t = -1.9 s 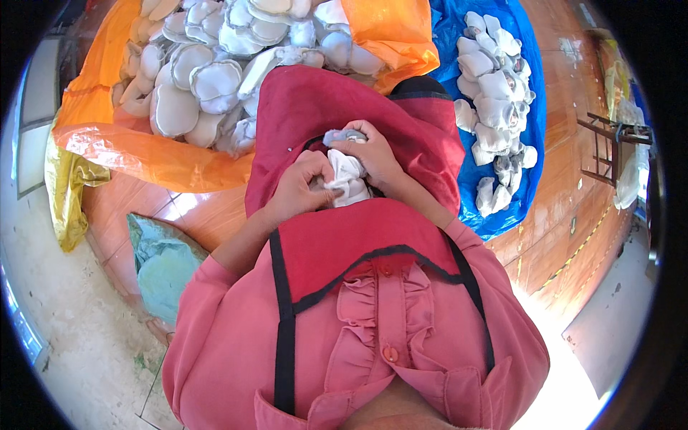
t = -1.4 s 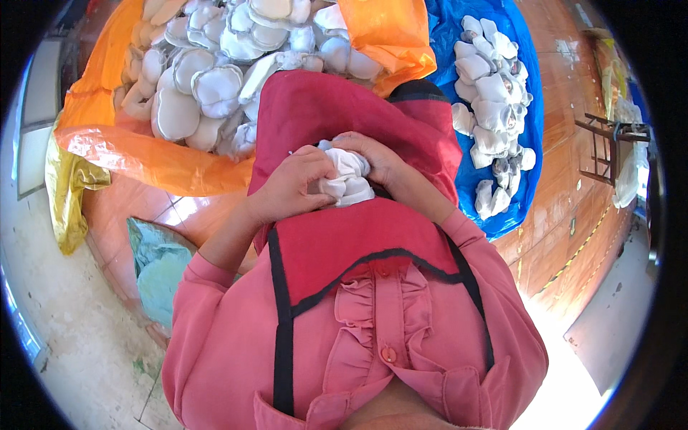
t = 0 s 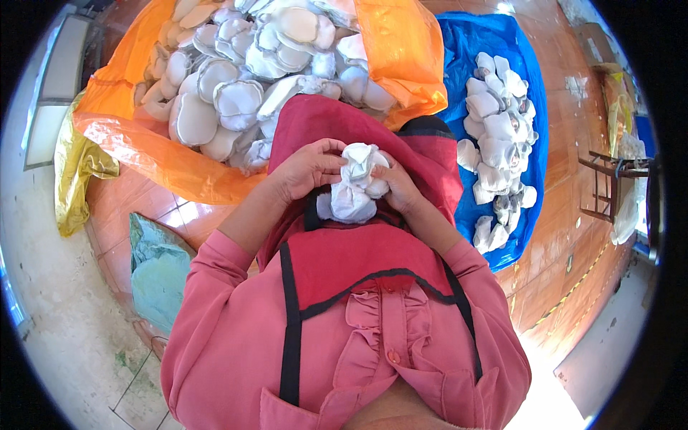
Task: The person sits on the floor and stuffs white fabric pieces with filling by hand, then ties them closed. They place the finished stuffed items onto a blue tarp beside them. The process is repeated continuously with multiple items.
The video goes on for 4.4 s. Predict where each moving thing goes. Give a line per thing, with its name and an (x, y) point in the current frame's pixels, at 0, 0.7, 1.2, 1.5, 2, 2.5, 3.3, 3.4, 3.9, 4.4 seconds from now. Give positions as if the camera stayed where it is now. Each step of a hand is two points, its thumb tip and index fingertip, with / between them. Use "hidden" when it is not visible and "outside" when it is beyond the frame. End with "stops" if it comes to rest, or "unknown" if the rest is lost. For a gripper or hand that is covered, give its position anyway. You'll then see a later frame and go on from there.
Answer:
white plush doll with grey head: (355, 185) (362, 182) (361, 184) (358, 188) (355, 172) (366, 186) (348, 185) (346, 182) (332, 164) (330, 163)
left hand: (344, 162)/(347, 149) (357, 180)/(356, 152) (357, 183)/(360, 162) (355, 177)/(357, 157) (367, 157)/(362, 155) (356, 179)/(357, 171) (335, 170)/(333, 163) (332, 168)/(330, 160) (330, 152)/(323, 141) (320, 147)/(315, 138)
right hand: (370, 168)/(361, 155) (368, 175)/(372, 162) (362, 193)/(360, 166) (353, 185)/(359, 164) (353, 166)/(364, 156) (379, 171)/(366, 169) (347, 175)/(350, 168) (346, 170)/(348, 161) (326, 146)/(337, 139) (340, 167)/(335, 147)

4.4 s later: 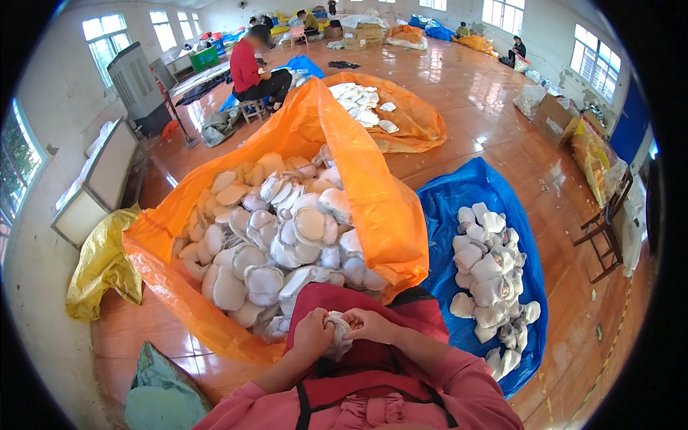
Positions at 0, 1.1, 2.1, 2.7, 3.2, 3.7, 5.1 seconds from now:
white plush doll with grey head: (337, 334) (349, 323) (341, 332) (341, 344) (338, 341) (347, 343) (351, 342)
left hand: (329, 322)/(325, 316) (334, 316)/(329, 304) (335, 321)/(325, 313) (348, 337)/(331, 321) (337, 341)/(321, 330) (350, 348)/(333, 327) (353, 350)/(349, 333)
right hand: (344, 336)/(341, 322) (361, 310)/(364, 306) (359, 317)/(356, 315) (352, 332)/(344, 323) (352, 337)/(343, 327) (355, 336)/(345, 334) (358, 332)/(352, 322)

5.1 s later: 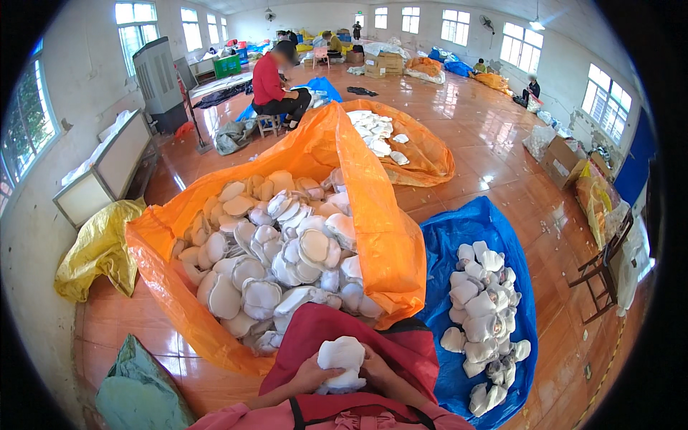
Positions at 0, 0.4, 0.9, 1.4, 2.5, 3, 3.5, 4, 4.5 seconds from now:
white plush doll with grey head: (342, 363) (353, 366) (343, 364) (348, 368) (358, 363) (356, 371) (353, 372) (350, 372) (345, 372)
left hand: (343, 371)/(341, 355) (352, 378)/(347, 361) (340, 358)/(329, 354) (348, 368)/(335, 360) (356, 357)/(354, 346) (344, 363)/(347, 356) (348, 357)/(342, 354) (338, 365)/(340, 356) (335, 353)/(330, 353)
right hand: (350, 354)/(345, 345) (357, 357)/(353, 347) (350, 356)/(353, 338) (354, 351)/(353, 347) (359, 351)/(368, 342) (358, 362)/(361, 350) (360, 358)/(367, 350) (354, 360)/(361, 346) (348, 359)/(351, 352)

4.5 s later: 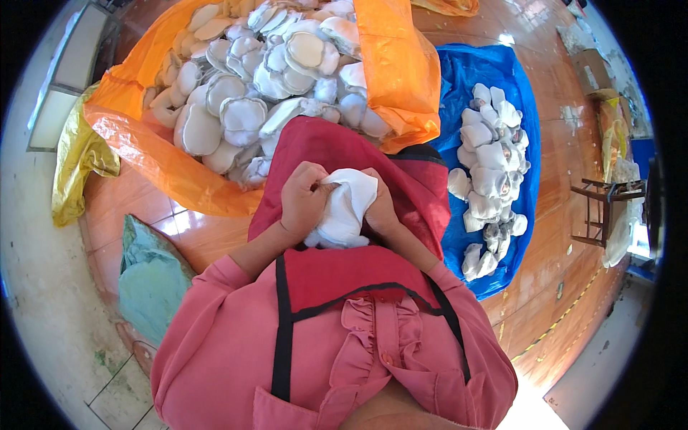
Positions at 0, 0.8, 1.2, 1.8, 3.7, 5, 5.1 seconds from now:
white plush doll with grey head: (344, 209) (363, 204) (358, 205) (346, 202) (316, 203) (337, 190) (336, 192)
left hand: (332, 182)/(326, 182) (358, 214)/(354, 200) (356, 198)/(358, 189) (341, 186)/(343, 183) (312, 178)/(331, 176) (331, 168)/(326, 155) (331, 170)/(327, 156)
right hand: (348, 191)/(351, 181) (373, 185)/(379, 181) (372, 189)/(381, 172) (368, 183)/(377, 181) (348, 202)/(349, 174) (356, 193)/(359, 171) (352, 197)/(356, 175)

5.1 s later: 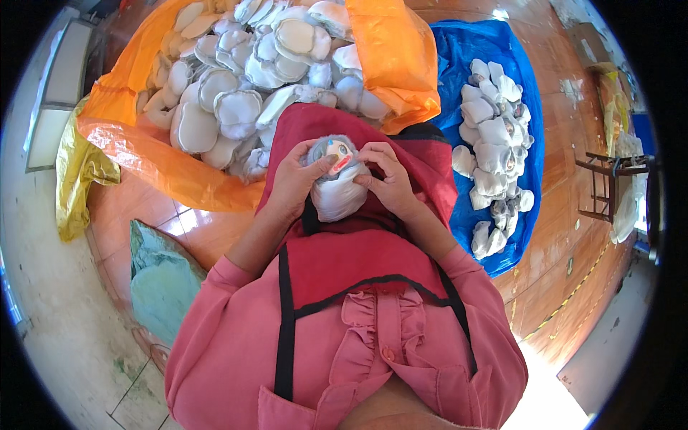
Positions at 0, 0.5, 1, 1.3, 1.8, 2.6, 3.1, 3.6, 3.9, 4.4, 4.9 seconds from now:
white plush doll with grey head: (338, 178) (334, 183) (340, 177) (343, 180) (346, 175) (346, 152) (344, 151) (359, 163) (386, 168) (566, 236) (552, 247)
left hand: (330, 157)/(326, 143) (331, 157)/(330, 144) (344, 172)/(332, 159) (339, 170)/(340, 156) (343, 153)/(343, 150) (315, 125)/(331, 126) (312, 143)/(312, 138) (331, 150)/(331, 137) (361, 151)/(359, 135) (344, 147)/(345, 142) (297, 144)/(298, 140)
right hand: (355, 182)/(357, 160) (354, 183)/(349, 173) (361, 176)/(358, 178) (364, 173)/(362, 178) (368, 153)/(365, 146) (355, 169)/(345, 172) (354, 163)/(345, 149) (368, 179)/(353, 156) (376, 173)/(372, 151) (511, 223)/(508, 217) (419, 224)/(420, 221)

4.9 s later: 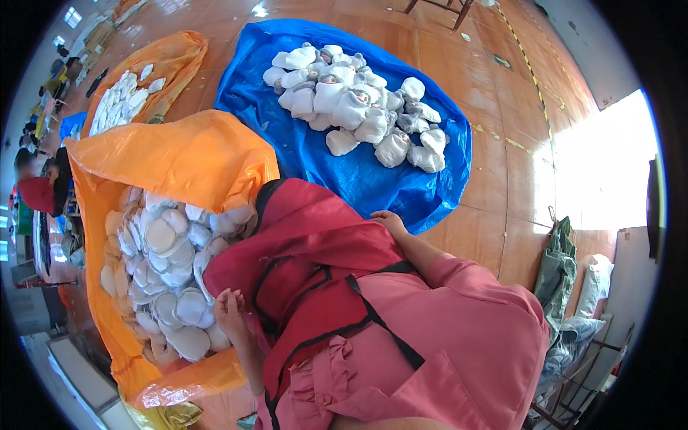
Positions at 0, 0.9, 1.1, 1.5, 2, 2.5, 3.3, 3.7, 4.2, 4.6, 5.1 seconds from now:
blue tarp: (349, 121) (349, 121) (349, 121) (349, 121) (349, 121) (349, 121) (349, 121) (375, 126) (367, 130) (374, 124) (390, 119)
left hand: (229, 294)/(228, 290) (232, 303)/(233, 300) (230, 311)/(230, 309) (234, 316)/(233, 313) (219, 314)/(217, 311) (206, 362)/(206, 363) (225, 360)/(223, 361) (226, 342)/(222, 338) (239, 342)/(236, 343) (230, 347)/(229, 349) (198, 261)/(196, 257)
right hand: (370, 218)/(370, 214) (386, 219)/(383, 220) (384, 221)/(387, 219) (376, 222)/(368, 223) (376, 236)/(373, 238) (374, 232)/(380, 227) (400, 231)/(400, 230) (440, 225)/(439, 225) (434, 259)/(434, 259) (415, 262)/(415, 259) (422, 268)/(420, 272)

